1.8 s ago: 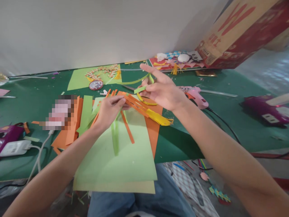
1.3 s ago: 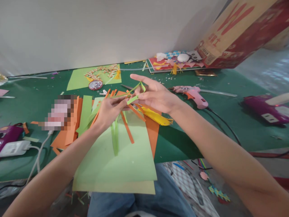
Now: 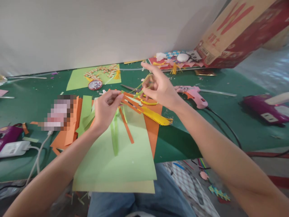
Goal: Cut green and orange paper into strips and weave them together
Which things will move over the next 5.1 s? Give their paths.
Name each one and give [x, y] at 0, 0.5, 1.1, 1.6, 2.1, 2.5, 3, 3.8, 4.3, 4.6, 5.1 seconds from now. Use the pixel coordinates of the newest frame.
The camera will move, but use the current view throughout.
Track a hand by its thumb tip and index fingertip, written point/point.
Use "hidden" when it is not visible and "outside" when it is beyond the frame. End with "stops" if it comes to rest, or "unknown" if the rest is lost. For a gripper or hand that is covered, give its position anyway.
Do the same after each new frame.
folded green paper strip: [144, 86] [144, 87] [143, 86] [142, 86] [141, 86] [141, 84] [141, 85] [140, 87] [139, 88] [138, 89] [137, 92]
left hand: [123, 95]/[122, 96] [124, 97]/[125, 96] [125, 98]/[128, 98] [127, 100]/[129, 99] [127, 102]/[130, 99] [127, 101]/[128, 98] [126, 101]/[128, 98] [125, 100]/[127, 98] [125, 100]/[126, 97] [125, 99]/[126, 97] [124, 97]/[123, 95]
right hand: [141, 90]/[140, 63] [142, 90]/[140, 62] [141, 94]/[135, 74] [139, 94]/[134, 75] [139, 94]/[132, 78] [140, 94]/[132, 74] [141, 96]/[131, 76] [139, 99]/[129, 80] [139, 101]/[129, 82] [138, 102]/[128, 83] [134, 99]/[130, 78]

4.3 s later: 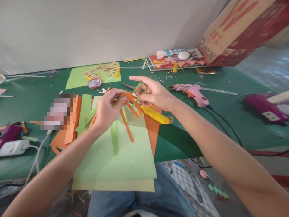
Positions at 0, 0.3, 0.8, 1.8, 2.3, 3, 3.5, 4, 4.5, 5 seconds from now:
woven bunch of orange and green paper strips: [129, 99] [129, 99] [128, 98] [128, 98] [126, 96] [128, 87] [127, 90] [128, 92] [130, 94] [130, 96]
folded green paper strip: [139, 86] [138, 87] [138, 90] [134, 92] [128, 91] [130, 84] [128, 86] [128, 92] [130, 94] [130, 95]
left hand: [125, 98]/[126, 95] [125, 97]/[126, 95] [124, 95]/[123, 93] [125, 94]/[124, 96] [122, 90]/[119, 93] [124, 98]/[120, 90] [127, 99]/[122, 91] [130, 96]/[126, 96] [130, 98]/[127, 99] [129, 98]/[127, 101]
right hand: [139, 99]/[129, 79] [138, 100]/[128, 80] [134, 98]/[130, 75] [131, 93]/[132, 70] [128, 106]/[127, 79] [134, 97]/[134, 71] [134, 100]/[131, 77] [132, 102]/[128, 79] [132, 101]/[127, 81] [133, 97]/[128, 81]

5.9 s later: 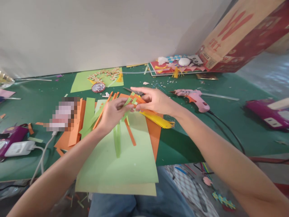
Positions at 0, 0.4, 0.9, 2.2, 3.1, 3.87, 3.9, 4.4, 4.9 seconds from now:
folded green paper strip: [134, 101] [131, 105] [129, 108] [130, 110] [130, 111] [130, 110] [130, 110] [130, 110] [136, 84]
left hand: [134, 105]/[133, 106] [136, 105]/[129, 103] [132, 100]/[131, 107] [133, 101]/[132, 109] [135, 104]/[132, 111] [136, 104]/[131, 109] [136, 104]/[130, 109] [135, 104]/[130, 112] [130, 95]/[131, 113]
right hand: [136, 107]/[129, 88] [137, 102]/[131, 85] [135, 103]/[130, 89] [137, 101]/[130, 87] [135, 102]/[130, 87] [136, 103]/[130, 89] [136, 103]/[130, 89] [135, 104]/[129, 95] [140, 95]/[130, 90]

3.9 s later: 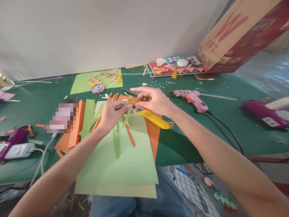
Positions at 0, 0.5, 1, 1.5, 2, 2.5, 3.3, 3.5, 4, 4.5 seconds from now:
woven bunch of orange and green paper strips: [131, 102] [132, 102] [133, 100] [130, 102] [129, 102] [127, 102] [125, 98] stops
folded green paper strip: [129, 112] [129, 111] [134, 85] [134, 84] [135, 104] [137, 110] [135, 100] [133, 97] [135, 91] [137, 90]
left hand: [134, 105]/[129, 111] [134, 105]/[129, 113] [129, 97]/[130, 114] [130, 99]/[129, 107] [131, 101]/[128, 108] [130, 100]/[125, 107] [129, 98]/[123, 106] [127, 96]/[126, 104] [127, 98]/[123, 104] [129, 98]/[125, 102]
right hand: [135, 104]/[129, 90] [134, 105]/[128, 96] [139, 97]/[129, 92] [134, 102]/[124, 86] [134, 100]/[133, 104] [135, 101]/[131, 107] [130, 103]/[132, 105] [130, 102]/[134, 104] [131, 98]/[136, 103] [131, 99]/[137, 103]

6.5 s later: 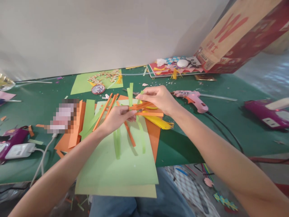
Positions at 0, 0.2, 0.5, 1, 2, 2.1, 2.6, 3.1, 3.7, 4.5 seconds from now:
woven bunch of orange and green paper strips: [134, 107] [134, 108] [135, 109] [136, 110] [135, 108] [135, 108] [129, 103] [125, 99] [122, 95] [124, 96]
folded green paper strip: [139, 119] [142, 122] [133, 121] [134, 123] [134, 123] [136, 123] [132, 118] [128, 113] [135, 97] [132, 99]
left hand: [141, 111]/[134, 119] [141, 110]/[135, 118] [140, 111]/[140, 118] [142, 113]/[142, 120] [140, 111]/[140, 118] [140, 110]/[141, 117] [132, 101]/[134, 108] [125, 97]/[125, 105] [123, 93]/[123, 101] [125, 94]/[123, 105]
right hand: [135, 96]/[141, 102] [134, 96]/[140, 103] [133, 97]/[140, 104] [134, 94]/[140, 102] [132, 107]/[140, 111] [133, 107]/[141, 111] [140, 94]/[135, 93] [129, 114]/[126, 117] [129, 98]/[135, 108] [125, 103]/[136, 113]

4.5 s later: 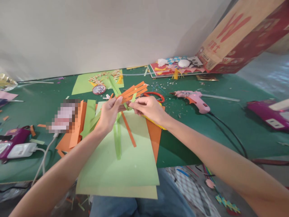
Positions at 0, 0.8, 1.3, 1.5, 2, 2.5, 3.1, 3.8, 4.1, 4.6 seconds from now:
woven bunch of orange and green paper strips: [125, 96] [125, 98] [125, 99] [126, 98] [125, 100] [129, 102] [132, 104] stops
folded green paper strip: [133, 99] [133, 100] [136, 95] [135, 98] [135, 97] [137, 95] [136, 94] [142, 91] [140, 90] [143, 93]
left hand: [126, 95]/[124, 105] [127, 96]/[122, 107] [128, 96]/[126, 105] [127, 96]/[127, 105] [128, 97]/[128, 104] [133, 99]/[132, 107] [137, 102]/[134, 111] [141, 111]/[129, 116] [140, 110]/[134, 114] [137, 110]/[133, 115]
right hand: [126, 104]/[137, 114] [127, 104]/[138, 112] [133, 99]/[138, 108] [134, 100]/[136, 107] [131, 103]/[132, 110] [134, 99]/[134, 101] [133, 102]/[134, 99] [132, 101]/[140, 104] [133, 100]/[138, 104] [130, 106]/[146, 109]

